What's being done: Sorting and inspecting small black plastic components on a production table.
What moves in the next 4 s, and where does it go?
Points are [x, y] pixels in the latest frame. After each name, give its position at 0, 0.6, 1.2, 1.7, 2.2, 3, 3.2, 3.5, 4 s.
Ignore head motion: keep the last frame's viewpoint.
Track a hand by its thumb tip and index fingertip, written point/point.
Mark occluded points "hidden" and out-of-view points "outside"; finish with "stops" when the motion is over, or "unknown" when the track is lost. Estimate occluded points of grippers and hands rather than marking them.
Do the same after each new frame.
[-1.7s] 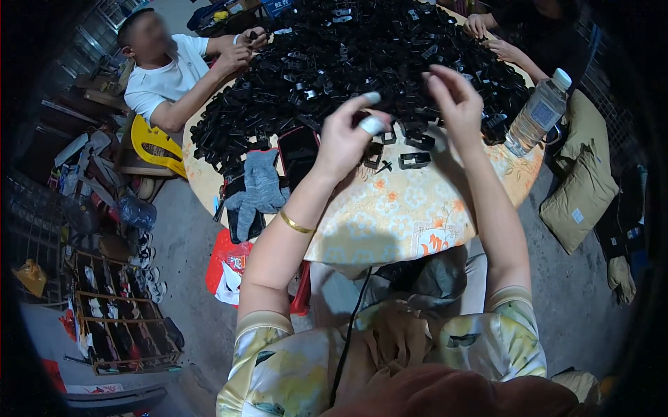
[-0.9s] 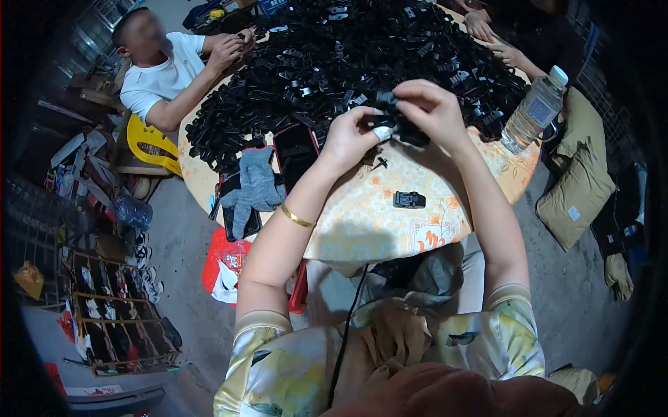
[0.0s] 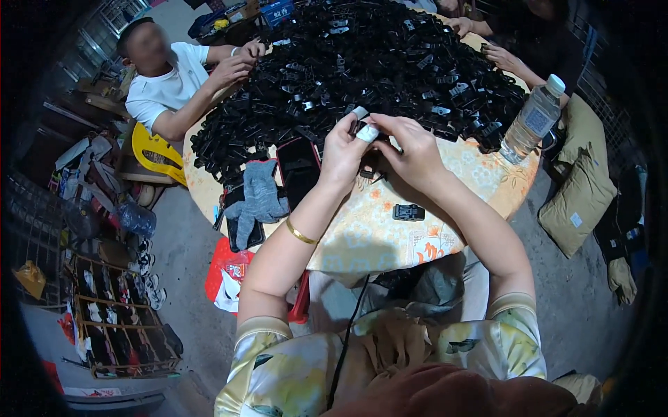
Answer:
black plastic buckle: [374, 131] [425, 204] stops
black plastic buckle: hidden hidden hidden [376, 123] [380, 142] [403, 203] stops
left hand: [373, 126]/[369, 111] [409, 182]/[404, 167] [377, 137]/[376, 128] [366, 120]/[374, 112] [376, 132]/[383, 128] [400, 170]/[402, 158] [382, 154]/[384, 142] [375, 136]/[374, 132] [366, 124]/[369, 123]
right hand: [379, 140]/[376, 116] [420, 101]/[429, 87] [432, 112]/[428, 100] [395, 114]/[384, 106] [393, 140]/[387, 132] [413, 112]/[411, 101] [407, 113]/[409, 102] [412, 103]/[412, 95] [399, 126]/[395, 116]

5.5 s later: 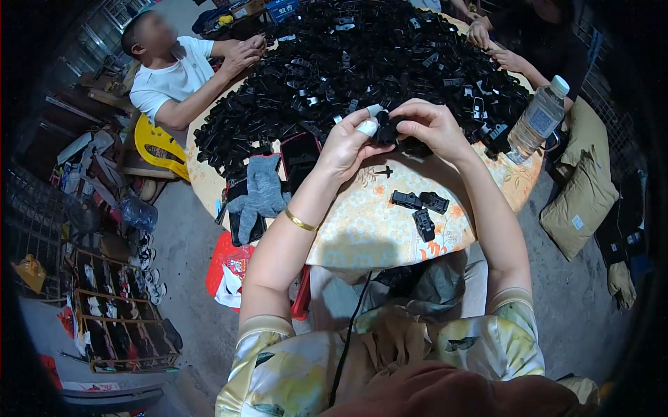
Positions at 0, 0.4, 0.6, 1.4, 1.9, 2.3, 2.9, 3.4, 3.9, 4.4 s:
black plastic buckle: [385, 128] [382, 127] [382, 128] [374, 142] [381, 141] [391, 143] [411, 207] [404, 204] stops
black plastic buckle: hidden hidden hidden hidden hidden hidden hidden [389, 132] [382, 125] [383, 116]
left hand: [375, 120]/[383, 111] [394, 136]/[391, 118] [395, 136]/[392, 116] [370, 128]/[381, 123] [372, 130]/[385, 128] [382, 132]/[392, 131] [415, 191]/[420, 176] [383, 142]/[380, 130] [380, 135]/[387, 121] [378, 129]/[386, 108]
right hand: [398, 125]/[390, 116] [390, 128]/[393, 117] [392, 129]/[395, 119] [390, 145]/[382, 131] [396, 144]/[383, 127] [396, 144]/[384, 129] [419, 131]/[418, 119] [402, 124]/[407, 111] [391, 130]/[383, 114] [393, 127]/[390, 106]

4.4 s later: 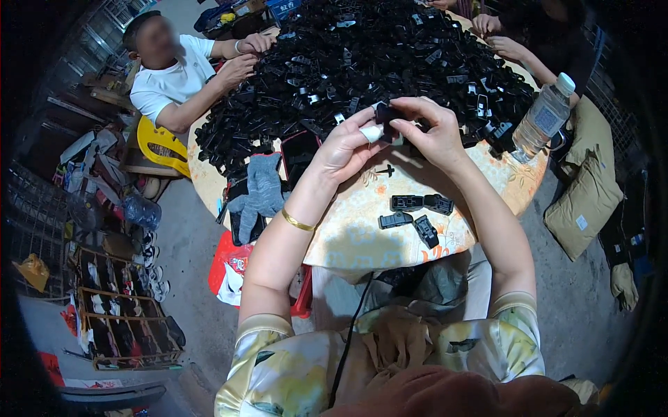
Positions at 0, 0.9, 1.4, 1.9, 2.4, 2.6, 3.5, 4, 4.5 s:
black plastic buckle: [384, 115] [378, 127] [407, 187] stops
black plastic buckle: hidden hidden hidden hidden [386, 121] [392, 119] [387, 124] [417, 187] [408, 172]
left hand: [379, 128]/[388, 106] [378, 120]/[376, 103] [417, 165]/[422, 154] [402, 151]/[398, 140] [374, 126]/[387, 114] [386, 136]/[383, 113] [379, 121]/[379, 105] [417, 175]/[424, 162] [386, 139]/[375, 125]
right hand: [395, 125]/[392, 104] [404, 115]/[403, 99] [421, 129]/[417, 122] [423, 111]/[426, 102] [422, 113]/[419, 100] [406, 112]/[400, 101] [386, 122]/[391, 119] [411, 123]/[402, 110] [397, 135]/[392, 117]

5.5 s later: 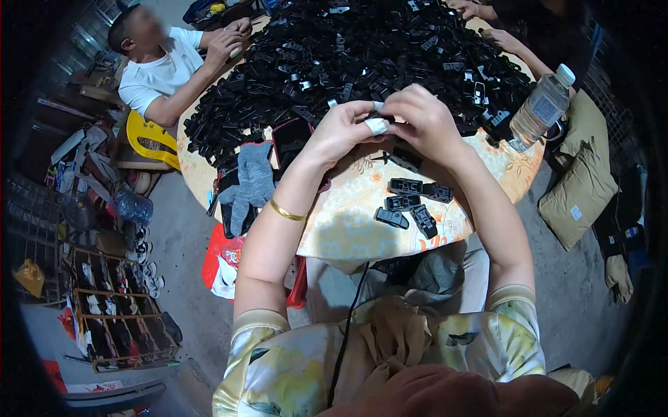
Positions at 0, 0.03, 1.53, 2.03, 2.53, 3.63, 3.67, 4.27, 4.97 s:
black plastic buckle: [382, 117] [382, 115] [385, 173] stops
black plastic buckle: hidden hidden [382, 122] [388, 124] [379, 102] hidden hidden [440, 213] [440, 213]
left hand: [383, 121]/[389, 112] [381, 119]/[386, 109] [377, 134]/[380, 117] [388, 126]/[391, 110] [379, 112]/[375, 94] [420, 196]/[443, 176] [420, 201]/[445, 181] [341, 152]/[345, 136] [358, 122]/[355, 117]
right hand: [394, 123]/[387, 106] [397, 119]/[391, 99] [399, 121]/[396, 114] [408, 91]/[395, 74] [393, 97]/[388, 88] [367, 141]/[352, 126] [362, 147]/[347, 133] [368, 152]/[358, 131] [404, 132]/[404, 119]

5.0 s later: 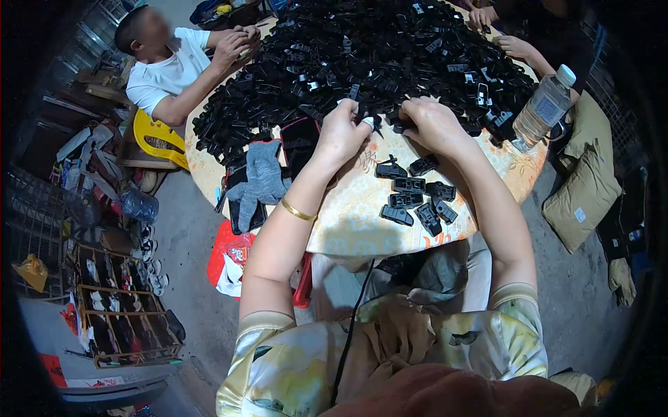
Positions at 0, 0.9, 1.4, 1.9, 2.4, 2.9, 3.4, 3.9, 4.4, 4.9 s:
black plastic buckle: [374, 119] [382, 106] [383, 102] [381, 100] [362, 109] [422, 192] stops
black plastic buckle: hidden hidden hidden hidden hidden [404, 110] [378, 104] [388, 108] [394, 98] [399, 94]
left hand: [364, 123]/[360, 118] [380, 117]/[381, 103] [379, 114]/[378, 99] [376, 106]/[377, 94] [372, 109]/[371, 96] [400, 126]/[397, 112] [375, 107]/[381, 97] [371, 104]/[379, 96] [386, 109]/[382, 94] [393, 109]/[387, 89]
right hand: [408, 132]/[408, 119] [393, 110]/[397, 102] [394, 106]/[399, 98] [394, 109]/[395, 85] [402, 95]/[405, 78] [428, 87]/[420, 70] [415, 86]/[408, 73] [396, 108]/[390, 97] [400, 104]/[396, 93] [404, 106]/[402, 79]

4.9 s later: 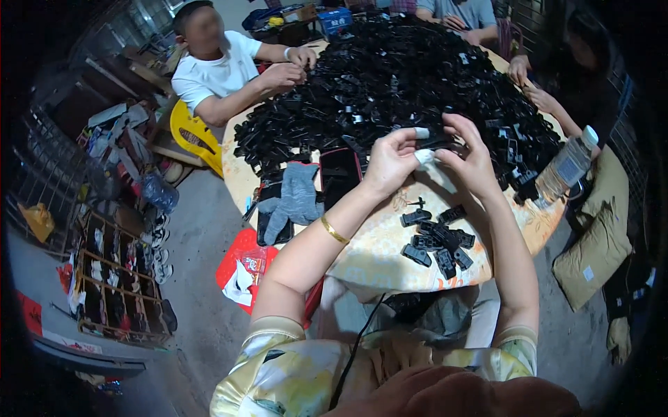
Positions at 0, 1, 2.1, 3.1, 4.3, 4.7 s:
black plastic buckle: [438, 142] [442, 213] stops
black plastic buckle: hidden hidden [422, 160] [427, 142] [429, 204] [429, 204]
left hand: [429, 154]/[426, 134] [435, 182]/[433, 172] [419, 142]/[425, 138] [419, 147]/[421, 130] [428, 169]/[431, 154] [406, 162]/[406, 149]
right hand: [440, 152]/[441, 126] [453, 163]/[457, 148] [445, 112]/[457, 101] [430, 154]/[437, 134] [446, 166]/[453, 153] [447, 155]/[448, 138]

